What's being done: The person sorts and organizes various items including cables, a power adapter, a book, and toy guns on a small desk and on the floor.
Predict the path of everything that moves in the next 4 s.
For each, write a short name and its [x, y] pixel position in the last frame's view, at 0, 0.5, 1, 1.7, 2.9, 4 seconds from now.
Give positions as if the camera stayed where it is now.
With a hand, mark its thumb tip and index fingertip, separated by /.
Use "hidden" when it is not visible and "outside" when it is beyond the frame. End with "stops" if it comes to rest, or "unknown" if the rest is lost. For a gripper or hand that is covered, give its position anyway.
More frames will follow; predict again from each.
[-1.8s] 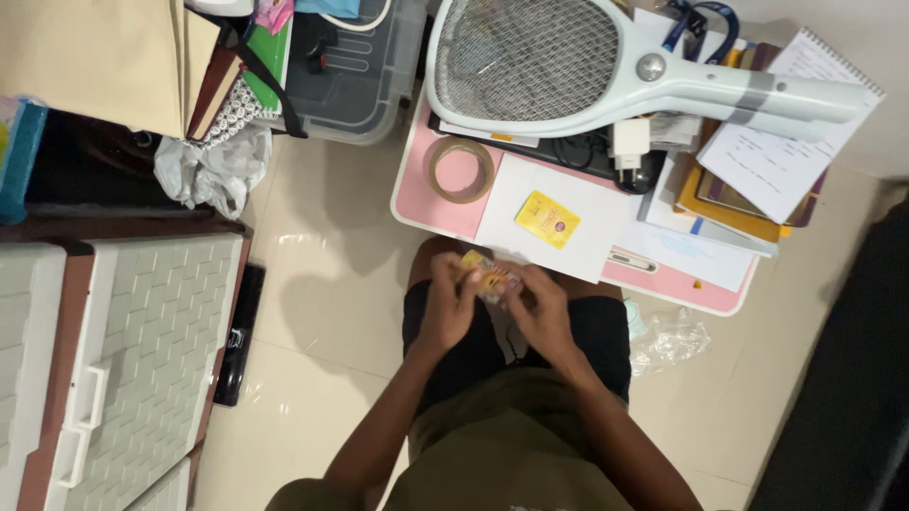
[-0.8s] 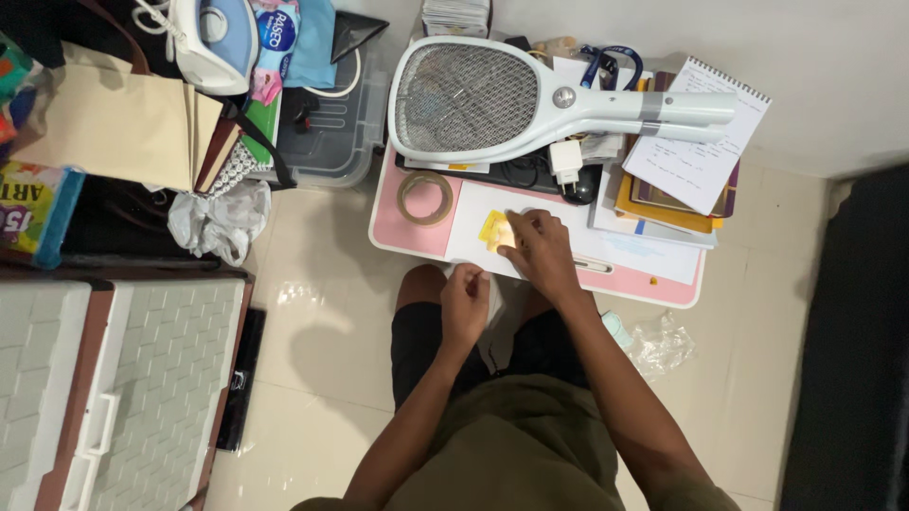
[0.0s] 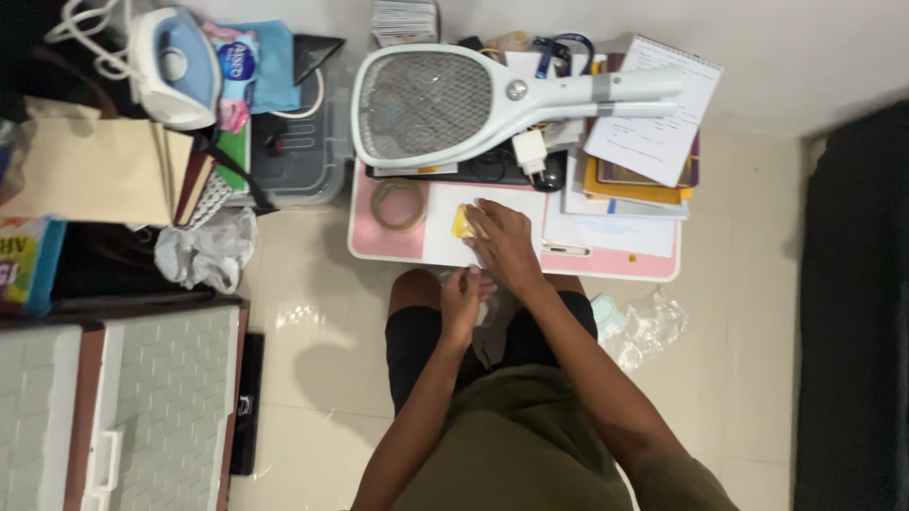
clear plastic wrapping with pale green face mask: [636, 326] [636, 326] [632, 319] [638, 316] [500, 324] [508, 312]
left hand: [476, 269]/[480, 270] [510, 269]/[517, 285] [533, 289]/[535, 293] [530, 300]/[532, 300] [507, 344]/[497, 303] [503, 332]/[494, 297]
right hand: [468, 242]/[468, 208] [626, 311]/[630, 300] [584, 322]/[633, 317] [634, 319]/[643, 318] [545, 381]/[509, 357] [578, 312]/[576, 304]

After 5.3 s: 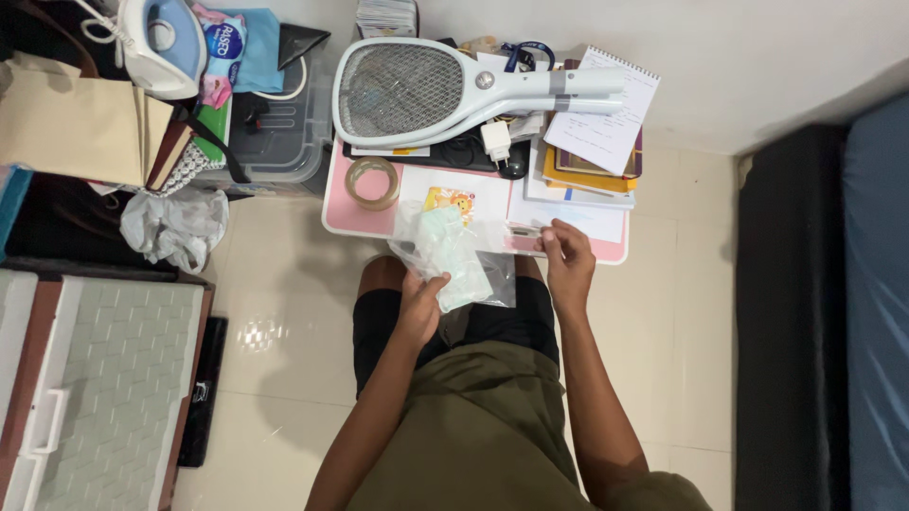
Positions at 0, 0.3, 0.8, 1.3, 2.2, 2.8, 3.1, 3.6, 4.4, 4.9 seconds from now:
clear plastic wrapping with pale green face mask: [454, 257] [464, 262] [465, 265] [448, 259] [455, 274] [473, 250] [442, 210] [441, 201] [442, 202] [452, 207]
left hand: [447, 275]/[443, 250] [451, 283]/[417, 233] [433, 267]/[456, 254] [464, 278]/[425, 244] [448, 284]/[445, 263] [462, 277]/[461, 254] [460, 244]/[457, 225] [445, 232]/[422, 221] [451, 221]/[435, 184] [458, 256]/[449, 231]
right hand: [547, 236]/[547, 228] [522, 256]/[512, 261] [507, 262]/[499, 262] [489, 279]/[484, 278] [484, 285]/[479, 282] [484, 242]/[485, 239] [451, 196]/[452, 193] [473, 188]/[473, 178] [452, 195]/[453, 176] [533, 250]/[530, 238]

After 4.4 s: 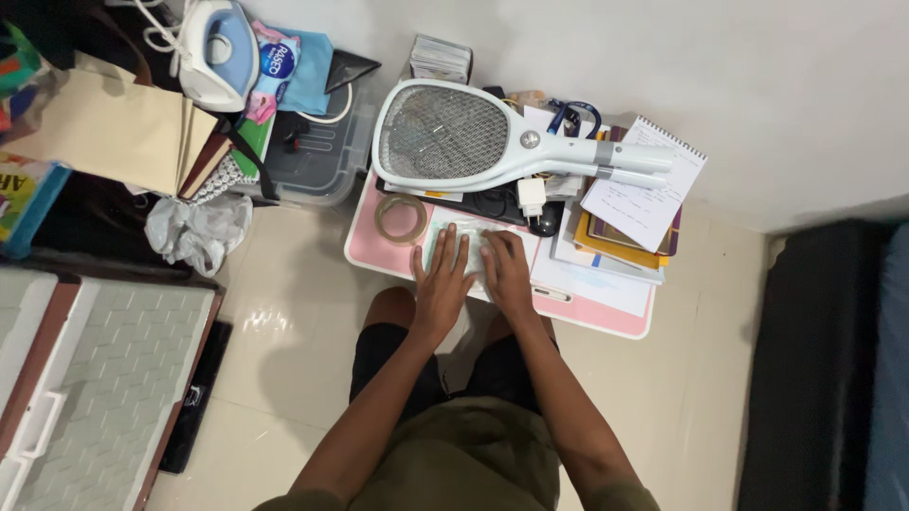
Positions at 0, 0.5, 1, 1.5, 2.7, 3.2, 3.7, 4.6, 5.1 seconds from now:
left hand: [474, 274]/[464, 236] [477, 315]/[471, 287] [527, 323]/[526, 308] [603, 330]/[614, 310] unknown
right hand: [480, 251]/[484, 232] [554, 319]/[552, 306] [552, 317]/[552, 309] [561, 314]/[559, 309] unknown

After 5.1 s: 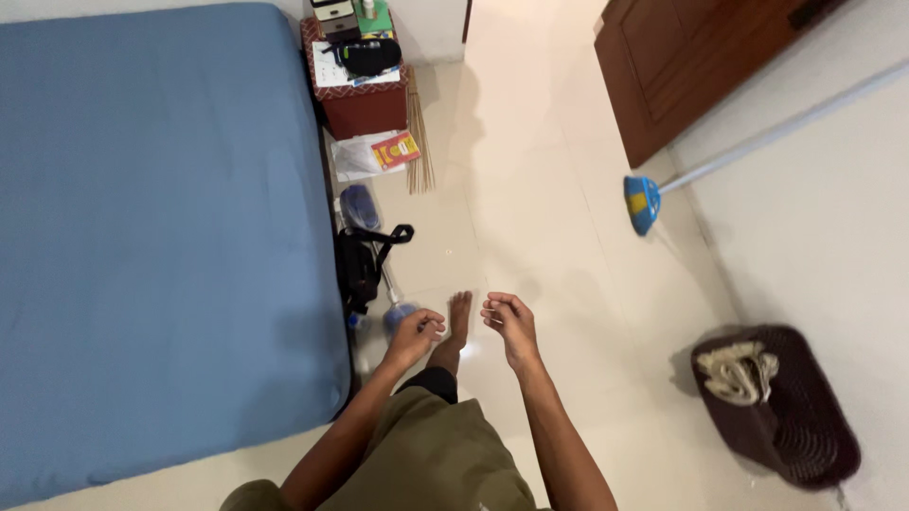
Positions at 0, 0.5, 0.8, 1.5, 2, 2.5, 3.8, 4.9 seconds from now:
black zippered bag with strap: [358, 267] [358, 267] [358, 267] [358, 267] [358, 267] [354, 256] [361, 266] [283, 125]
left hand: [434, 323]/[441, 321] [483, 164]/[489, 164] [465, 135]/[469, 134] [419, 171]/[418, 168] [363, 212]/[359, 214] [373, 234]/[370, 236] [403, 235]/[402, 237] [294, 92]/[296, 109]
right hand: [497, 304]/[492, 299] [557, 212]/[554, 212] [538, 151]/[534, 152] [431, 67]/[425, 70] [373, 168]/[369, 173] [358, 245]/[350, 254] [363, 242]/[350, 253] [336, 116]/[321, 112]

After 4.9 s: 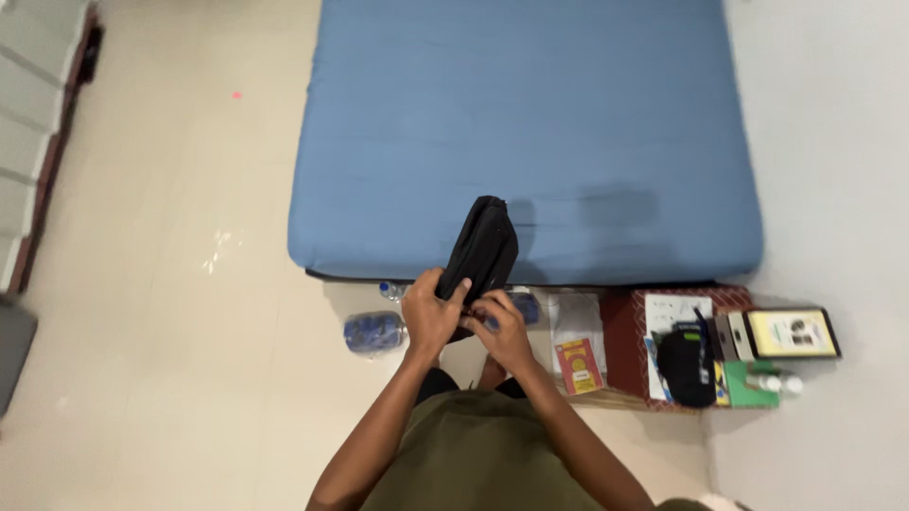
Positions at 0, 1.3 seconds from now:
black zippered bag with strap: [480, 258] [426, 296]
left hand: [465, 279]/[448, 279] [405, 302]/[394, 291]
right hand: [465, 319]/[472, 303] [467, 260]/[470, 262]

